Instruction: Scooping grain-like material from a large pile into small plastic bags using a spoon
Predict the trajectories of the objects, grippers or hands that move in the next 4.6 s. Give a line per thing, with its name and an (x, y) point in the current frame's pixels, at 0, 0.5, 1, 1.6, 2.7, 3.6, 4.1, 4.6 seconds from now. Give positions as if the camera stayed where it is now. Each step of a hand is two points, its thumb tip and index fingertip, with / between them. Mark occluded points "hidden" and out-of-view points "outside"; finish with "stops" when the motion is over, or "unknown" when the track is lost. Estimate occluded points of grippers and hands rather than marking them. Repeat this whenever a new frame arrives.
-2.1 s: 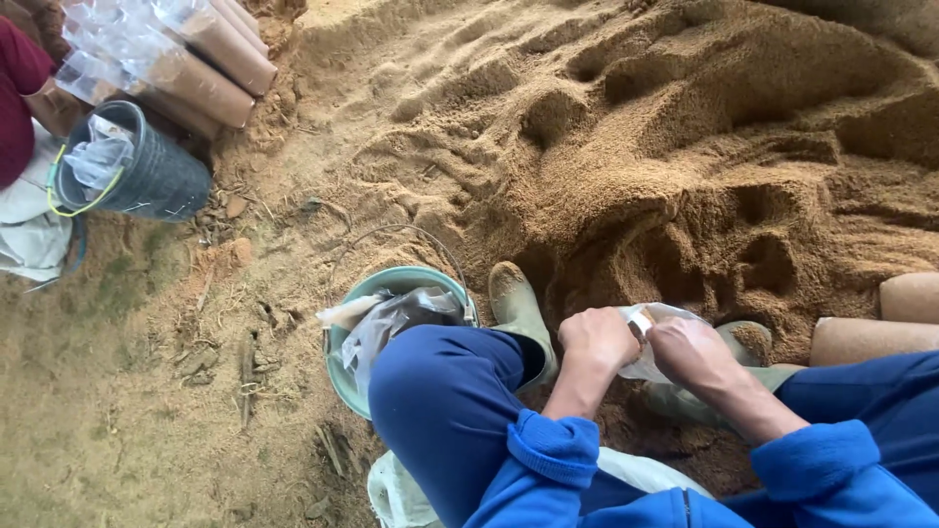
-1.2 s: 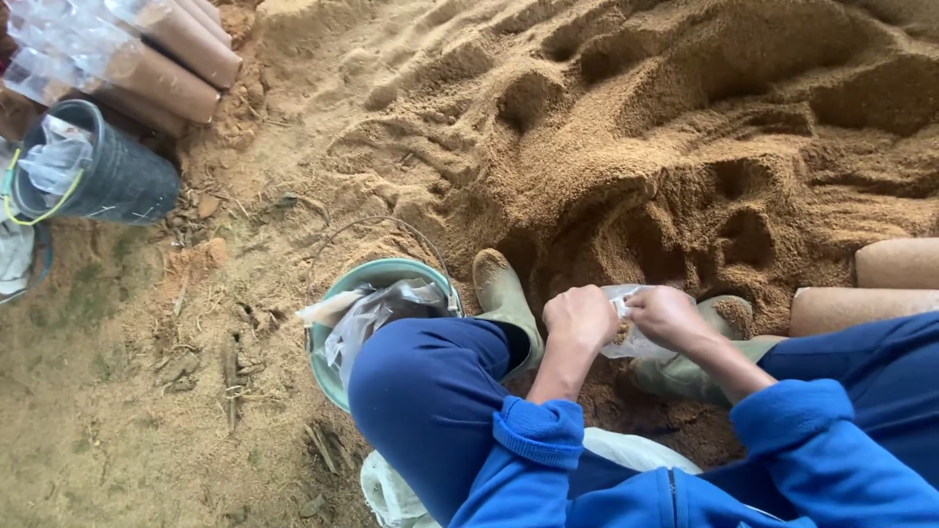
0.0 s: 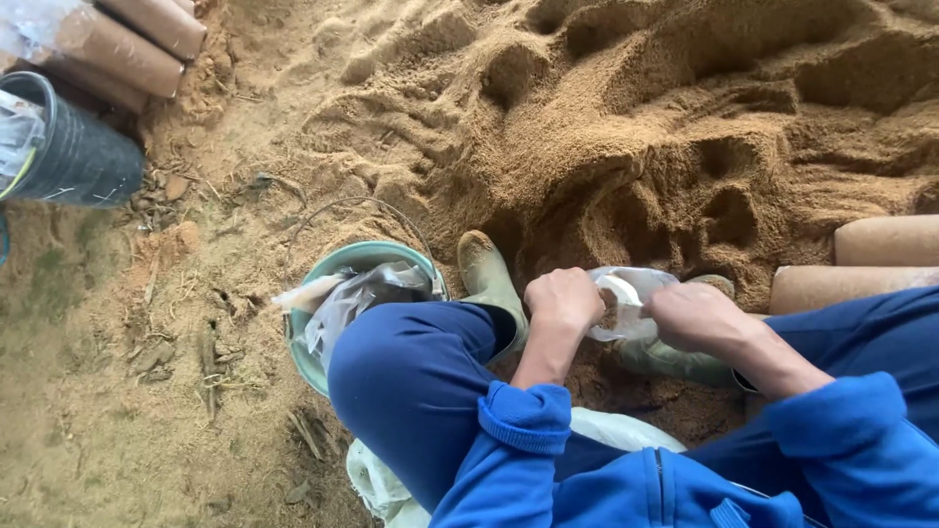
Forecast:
white plastic spoon: (625, 296) (613, 311) (625, 297) hidden (690, 222) (636, 238) (634, 227) (663, 231)
left hand: (585, 293)/(577, 297) (588, 279)/(581, 284) (582, 309)/(571, 311) (592, 302)/(575, 305) (578, 299)/(568, 300) (606, 302)/(592, 290) (586, 269)/(594, 272) (563, 255)/(570, 244)
right hand: (662, 325)/(658, 327) (622, 348)/(632, 352) (616, 320)/(620, 324) (611, 330)/(611, 332) (757, 230)/(734, 225) (641, 246)/(636, 243) (666, 242)/(661, 237) (707, 254)/(689, 247)

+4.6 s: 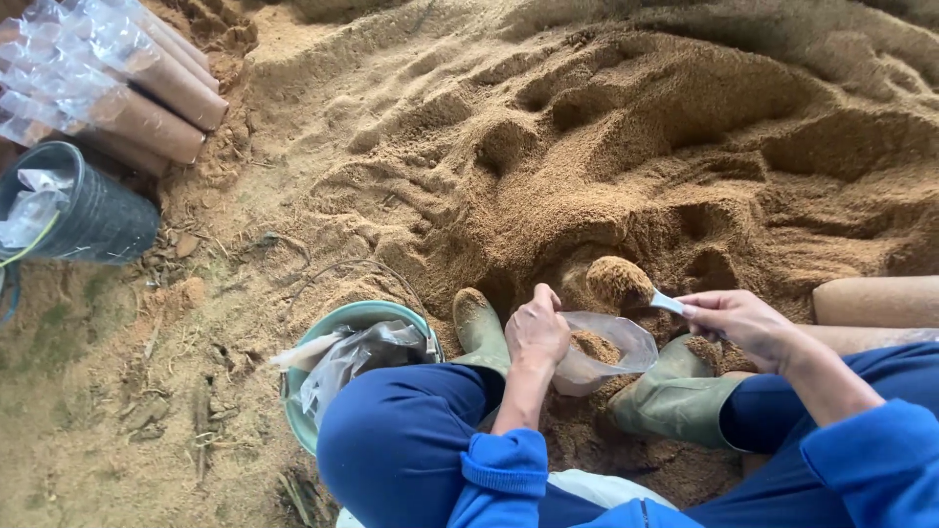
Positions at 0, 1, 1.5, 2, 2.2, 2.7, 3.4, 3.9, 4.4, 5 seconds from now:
clear plastic bag of grain: (602, 349) (601, 345) (599, 335) (599, 320) (601, 315) (597, 321) (597, 333) (595, 321) (594, 314) (596, 323)
white plastic spoon: (643, 292) (608, 332) (660, 266) (664, 298) (657, 291) (640, 273) (611, 306) (659, 328) (654, 299) (648, 260)
left hand: (549, 316)/(555, 306) (573, 353)/(564, 353) (570, 338)/(571, 350) (572, 330)/(576, 346) (572, 325)/(573, 344) (571, 322)/(572, 334) (568, 334)/(575, 340) stops
right hand: (684, 315)/(668, 308) (639, 353)/(645, 360) (711, 290)/(692, 292) (670, 320)/(665, 322) (622, 311)/(620, 325) (664, 294)/(658, 283) (663, 323)/(642, 316) (673, 332)/(682, 335) (618, 336)/(622, 328) (678, 281)/(671, 271)

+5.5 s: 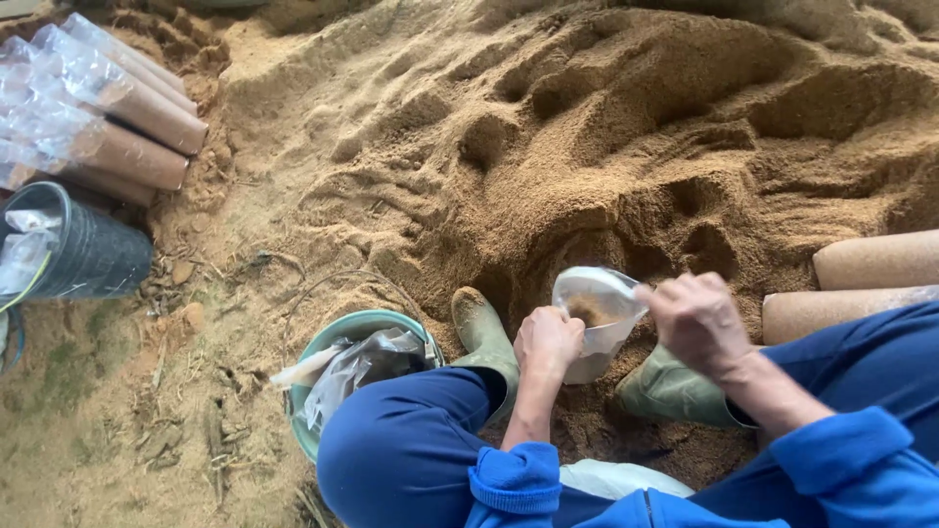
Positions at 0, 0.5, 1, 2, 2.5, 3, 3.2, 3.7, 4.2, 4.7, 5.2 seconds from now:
clear plastic bag of grain: (597, 320) (601, 309) (600, 294) (598, 315) (600, 316) (603, 301) (606, 296) (608, 296) (603, 311) (600, 322) (603, 320)
white plastic spoon: (605, 286) (678, 304) (672, 286) (655, 236) (633, 236) (678, 237) (644, 251) (617, 275) (643, 233) (615, 279) (601, 306)
left hand: (569, 325)/(576, 329) (571, 327)/(578, 333) (576, 321)/(582, 332) (572, 325)/(568, 341) (574, 327)/(574, 337) (577, 321)/(579, 340) (579, 316)/(582, 336) (580, 317)/(584, 332) (574, 321)/(582, 325) (573, 333)/(583, 333) (581, 340)/(592, 339)
right hand: (657, 299)/(641, 299) (699, 303)/(708, 311) (611, 294)/(619, 296) (689, 262)/(680, 254) (686, 253)/(676, 246) (701, 263)/(690, 266) (663, 264)/(648, 262) (623, 281)/(623, 274) (670, 252)/(666, 243) (674, 301)/(655, 294) (626, 322)/(630, 335)

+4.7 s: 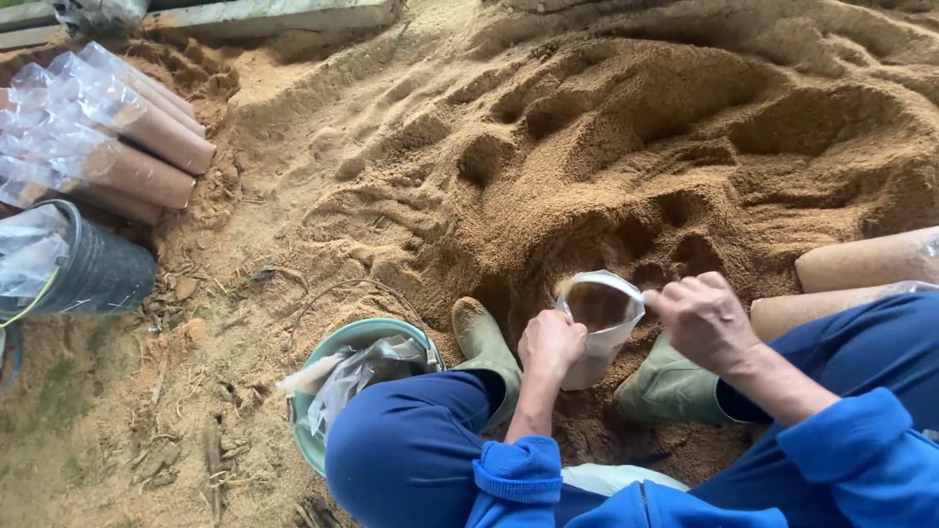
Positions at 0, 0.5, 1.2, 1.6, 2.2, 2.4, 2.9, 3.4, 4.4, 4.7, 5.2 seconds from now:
clear plastic bag of grain: (597, 326) (600, 323) (599, 320) (603, 324) (610, 318) (609, 318) (608, 321) (603, 326) (606, 326) (607, 316) (606, 306)
white plastic spoon: (610, 285) (598, 312) (601, 300) (628, 268) (661, 251) (631, 269) (604, 303) (635, 259) (642, 293) (649, 314) (585, 288)
left hand: (573, 336)/(581, 337) (580, 343)/(590, 342) (575, 339)/(581, 344) (574, 341)/(574, 345) (580, 344)/(581, 358) (579, 346)/(579, 358) (580, 344)/(579, 355) stops
right hand: (666, 304)/(648, 298) (622, 327)/(626, 340) (637, 311)/(637, 323) (674, 269)/(665, 263) (689, 266)/(674, 260) (652, 283)/(640, 276) (610, 318)/(606, 305) (665, 274)/(656, 263) (669, 293)/(667, 297) (650, 312)/(648, 319) (603, 295)/(603, 298)

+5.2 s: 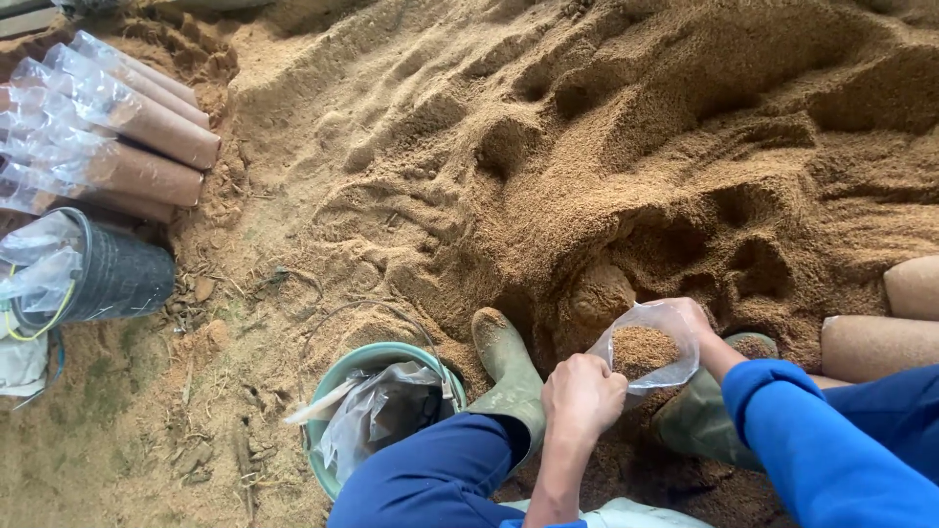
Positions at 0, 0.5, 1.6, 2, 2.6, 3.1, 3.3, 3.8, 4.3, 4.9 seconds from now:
clear plastic bag of grain: (646, 349) (640, 363) (640, 367) (639, 369) (647, 363) (653, 349) (654, 348) (648, 358) (642, 377) (637, 373)
white plastic spoon: (619, 298) (675, 265) (650, 348) (647, 342) (675, 263) (652, 275) (631, 300) (668, 270) (666, 319) (662, 329)
left hand: (610, 388)/(612, 398) (605, 382)/(612, 384) (608, 373)/(615, 381) (610, 374)/(618, 382) (606, 379)/(617, 394) (624, 386)/(630, 391) (622, 385)/(628, 389) (612, 375)/(617, 378) (605, 371)/(612, 377) (598, 373)/(609, 377)
right hand: (640, 308)/(640, 309) (710, 285)/(701, 276) (709, 359)/(694, 358) (697, 353)/(687, 358) (721, 271)/(710, 269) (667, 301)/(659, 287) (640, 311)/(642, 307) (697, 290)/(690, 274) (729, 346)/(715, 342) (705, 345)/(723, 345)

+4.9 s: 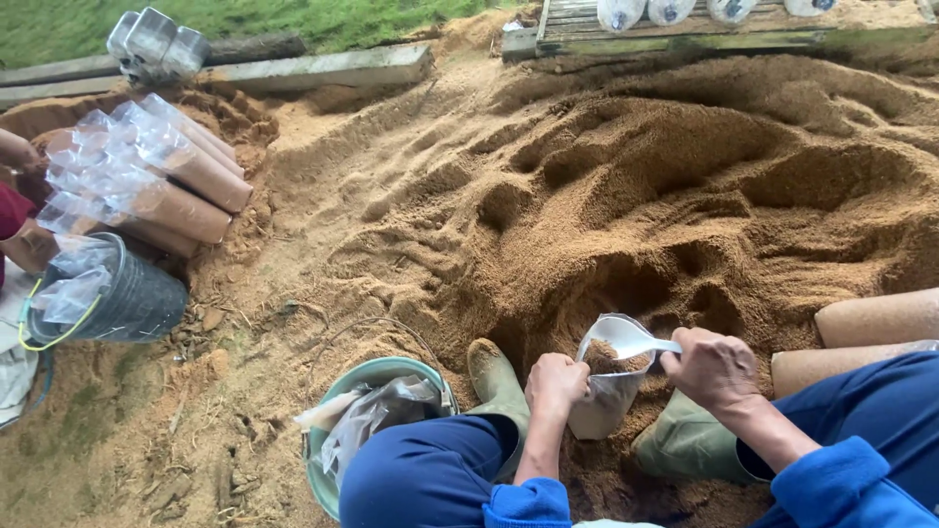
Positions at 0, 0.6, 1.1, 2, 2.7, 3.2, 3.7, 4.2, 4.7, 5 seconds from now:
white plastic spoon: (631, 342) (613, 332) (605, 331) (648, 296) (606, 329) (628, 304) (633, 324) (611, 355) (645, 292) (665, 300)
left hand: (578, 374)/(587, 380) (585, 384)/(594, 388) (568, 376)/(560, 381) (569, 383)/(574, 390) (578, 363)/(578, 385) (575, 364)/(579, 378) (574, 368)/(579, 379) (578, 374)/(578, 380) (579, 378)/(584, 386) (580, 380)/(582, 390)
right hand: (665, 353)/(680, 355) (651, 347)/(652, 362) (636, 354)/(649, 373) (669, 311)/(670, 324) (608, 334)/(612, 338) (648, 319)/(646, 322) (683, 348)/(675, 351) (656, 367)/(652, 371) (693, 303)/(685, 312) (688, 312)/(688, 317)

